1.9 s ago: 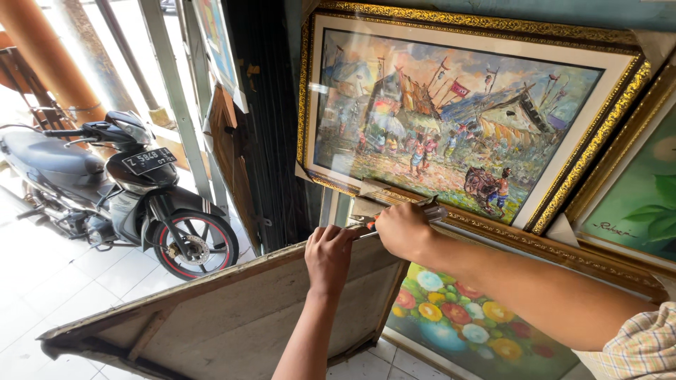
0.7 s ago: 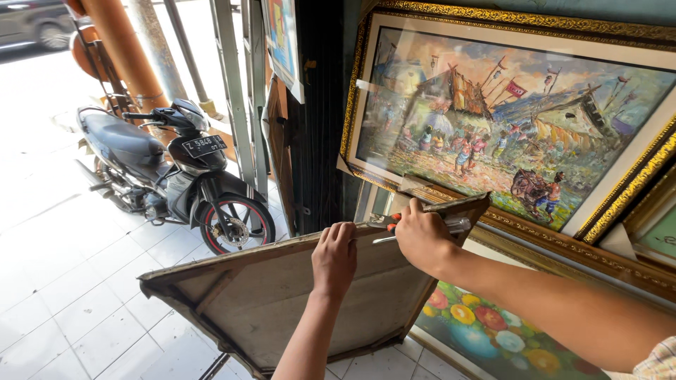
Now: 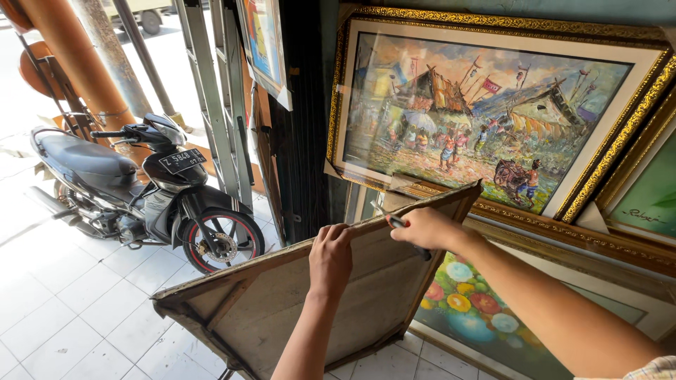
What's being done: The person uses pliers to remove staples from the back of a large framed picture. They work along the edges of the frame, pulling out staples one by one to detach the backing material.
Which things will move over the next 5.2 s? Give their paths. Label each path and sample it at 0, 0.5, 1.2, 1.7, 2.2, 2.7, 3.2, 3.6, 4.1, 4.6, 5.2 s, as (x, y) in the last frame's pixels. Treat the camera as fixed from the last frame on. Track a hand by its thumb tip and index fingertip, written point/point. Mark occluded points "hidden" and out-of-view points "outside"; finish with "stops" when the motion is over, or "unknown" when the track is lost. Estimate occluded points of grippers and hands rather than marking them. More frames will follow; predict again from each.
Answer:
large canvas on wooden stretcher frame: (312, 301) (311, 303) (313, 306) (316, 309) (309, 305) (298, 305) (300, 311) (318, 322) (298, 331) (264, 334) (246, 339)
orange and black pliers: (398, 224) (376, 226) (363, 235) (361, 235) (329, 241) (312, 245) (320, 252) (299, 272) (271, 271) (266, 275) (229, 282)
clear-handled screwdriver: (425, 230) (420, 233) (400, 243) (386, 244) (372, 245) (355, 250) (368, 269) (346, 272) (320, 276) (306, 281) (287, 288)
left hand: (347, 241)/(354, 234) (347, 242)/(357, 237) (328, 246)/(327, 242) (313, 251)/(309, 250) (281, 257)/(276, 260) (280, 262)/(276, 269) (273, 267)/(273, 269) (234, 291)/(229, 285) (224, 296)/(224, 292) (185, 304)/(184, 301) (181, 304)/(179, 302)
right hand: (391, 236)/(409, 243) (391, 234)/(398, 238) (379, 254)/(386, 252) (364, 252)/(376, 253) (343, 257)/(355, 259) (328, 252)/(336, 255) (316, 263)/(326, 269) (296, 287)/(322, 287) (284, 284)/(298, 286) (260, 284)/(279, 300) (231, 301)/(255, 304)

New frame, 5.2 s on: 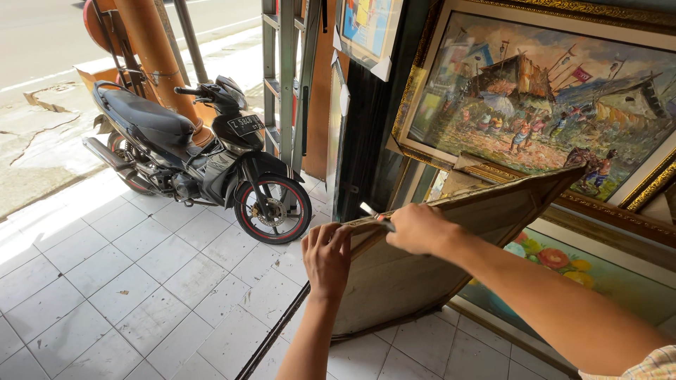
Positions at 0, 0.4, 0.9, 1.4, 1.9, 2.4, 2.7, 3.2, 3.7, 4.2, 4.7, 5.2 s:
large canvas on wooden stretcher frame: (412, 266) (408, 271) (409, 274) (407, 274) (410, 276) (425, 268) (431, 262) (432, 257) (437, 262) (460, 261) (471, 244) (483, 210)
orange and black pliers: (383, 221) (376, 226) (374, 233) (355, 230) (381, 234) (391, 234) (414, 242) (413, 240) (451, 238) (539, 239) (565, 227) (572, 183)
clear-handled screwdriver: (431, 232) (423, 234) (422, 247) (407, 234) (419, 249) (420, 263) (428, 278) (426, 280) (448, 278) (525, 280) (553, 262) (567, 219)
left hand: (347, 234)/(350, 231) (343, 234)/(340, 233) (343, 235)/(340, 233) (339, 240)/(338, 239) (340, 237)/(337, 235) (356, 218)/(355, 221) (362, 240)/(357, 229) (348, 213)/(346, 217) (400, 211)/(394, 215) (462, 200)/(463, 202) (486, 178)/(485, 182) (519, 151)/(516, 159)
right hand: (388, 236)/(407, 242) (393, 241)/(402, 246) (370, 241)/(377, 249) (371, 238)/(382, 244) (379, 236)/(387, 242) (379, 234)/(388, 244) (400, 234)/(406, 247) (400, 242)/(405, 256) (435, 235)/(426, 243) (510, 239)/(512, 254) (541, 224)/(536, 240) (554, 184)/(554, 202)

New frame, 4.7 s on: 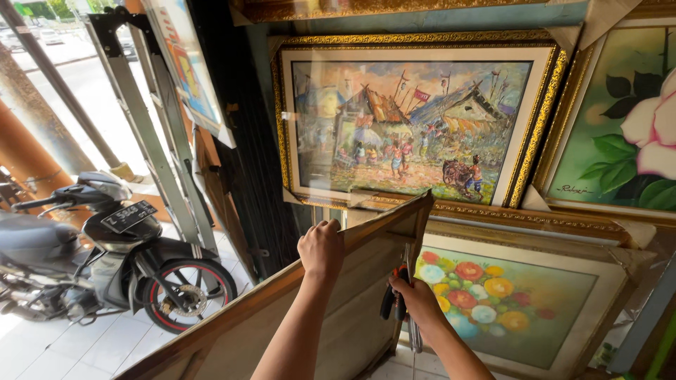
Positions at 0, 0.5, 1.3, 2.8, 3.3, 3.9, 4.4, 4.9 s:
large canvas on wooden stretcher frame: (333, 317) (349, 265) (321, 258) (366, 225) (361, 227) (333, 276) (248, 379) outside
orange and black pliers: (397, 285) (415, 219) (441, 193) (498, 199) (494, 202) (498, 198) hidden hidden
clear-handled screwdriver: (413, 317) (430, 252) (459, 230) (493, 242) (490, 249) (422, 243) (312, 298) (298, 302)
left hand: (333, 236)/(334, 240) (371, 191)/(372, 200) (390, 179)/(384, 175) (390, 180)/(382, 177) (391, 181)/(382, 177) (365, 194)/(354, 186) (157, 304)/(88, 265) outside
right hand: (391, 275)/(393, 294) (410, 218)/(417, 236) (433, 203)/(440, 214) (491, 208)/(486, 215) (489, 220)/(489, 227) (394, 229)/(388, 219) (301, 314)/(295, 308) (289, 365)/(281, 341)

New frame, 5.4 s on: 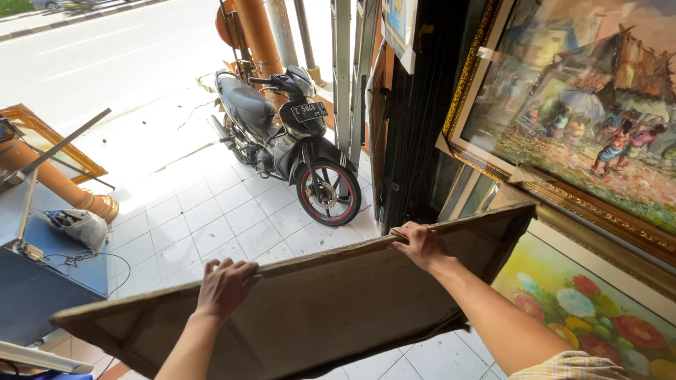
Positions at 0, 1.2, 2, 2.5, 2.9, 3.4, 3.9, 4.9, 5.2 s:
large canvas on wooden stretcher frame: (312, 308) (359, 288) (355, 256) (370, 246) (318, 263) (309, 265) (388, 257) (453, 213) (421, 237)
clear-handled screwdriver: (401, 236) hidden hidden hidden hidden hidden (531, 261) hidden hidden
red and black screwdriver: hidden hidden hidden hidden hidden hidden hidden (651, 284) (589, 198)
left hand: (262, 278)/(255, 273) (328, 264)/(324, 255) (261, 260)/(256, 257) (258, 254)/(236, 232) (268, 215)/(253, 212) (298, 227)/(287, 196) (413, 208)/(415, 196) (459, 170)/(430, 164) (488, 186)/(456, 176)
right hand: (389, 244)/(392, 231) (354, 242)/(355, 223) (422, 181)/(431, 167) (321, 182)/(330, 158) (375, 201)/(375, 183) (417, 203)/(411, 177) (535, 219)/(527, 207) (674, 255)/(662, 266) (578, 179)/(574, 189)

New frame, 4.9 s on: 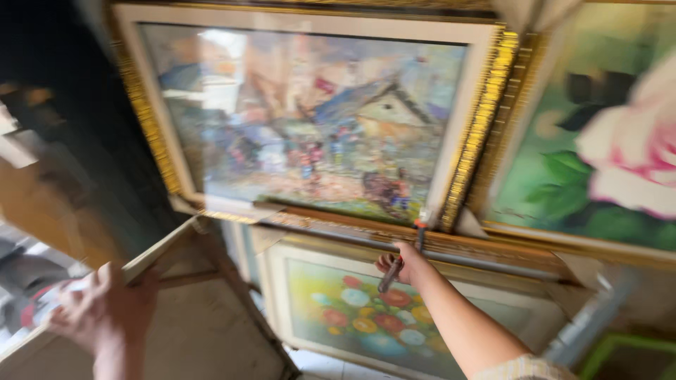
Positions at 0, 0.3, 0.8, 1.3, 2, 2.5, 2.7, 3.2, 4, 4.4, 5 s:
large canvas on wooden stretcher frame: (174, 327) outside outside outside outside outside outside outside outside outside outside
red and black screwdriver: (391, 274) (300, 243) (252, 266) (273, 272) (284, 269) (276, 273) (272, 276) (253, 294) (273, 226) (274, 225) (273, 270)
left hand: (158, 271)/(115, 280) (183, 287)/(136, 296) (216, 267)/(214, 292) (228, 278)/(224, 297) (236, 282)/(226, 304) (237, 284)/(229, 303) (241, 285)/(230, 304) (241, 285)/(227, 302) (236, 273)/(232, 282) (233, 268)/(229, 283) (255, 287)/(245, 289)
right hand: (394, 242)/(390, 255) (283, 228)/(284, 240) (259, 277)/(238, 262) (279, 283)/(262, 268) (301, 269)/(278, 263) (293, 280)/(275, 269) (295, 285)/(280, 274) (263, 308)/(250, 288) (262, 246)/(264, 233) (251, 243)/(265, 233) (285, 271)/(270, 261)

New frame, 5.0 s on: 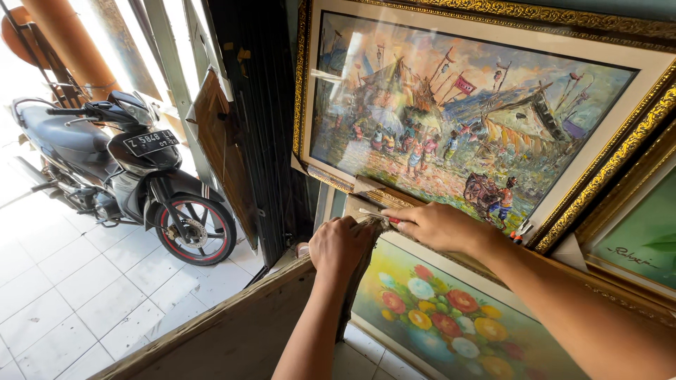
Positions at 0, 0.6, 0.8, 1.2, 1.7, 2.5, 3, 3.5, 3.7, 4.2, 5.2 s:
large canvas on wooden stretcher frame: (259, 332) (261, 330) (259, 329) (266, 322) (261, 327) (260, 333) (263, 329) (269, 326) (272, 320) (272, 329) (265, 337)
red and black screwdriver: (391, 220) (392, 224) (387, 223) (389, 235) (382, 229) (386, 228) (382, 224) (373, 229) (376, 227) (372, 234) (385, 245)
left hand: (370, 230)/(357, 233) (368, 232)/(352, 234) (367, 230)/(352, 233) (366, 226)/(350, 230) (361, 229)/(348, 229) (357, 229)/(350, 229) (357, 227)/(348, 226) (356, 223)/(344, 222) (356, 221)/(344, 220) (360, 227)/(348, 226) (339, 237)/(325, 246)
right hand: (403, 221)/(388, 213) (404, 228)/(392, 225) (398, 225)/(391, 225) (396, 238)/(387, 228) (385, 227)/(377, 220) (393, 234)/(380, 224) (391, 228)/(380, 222) (375, 234)/(369, 225) (383, 237)/(372, 226) (377, 247)/(371, 232) (381, 238)/(375, 230)

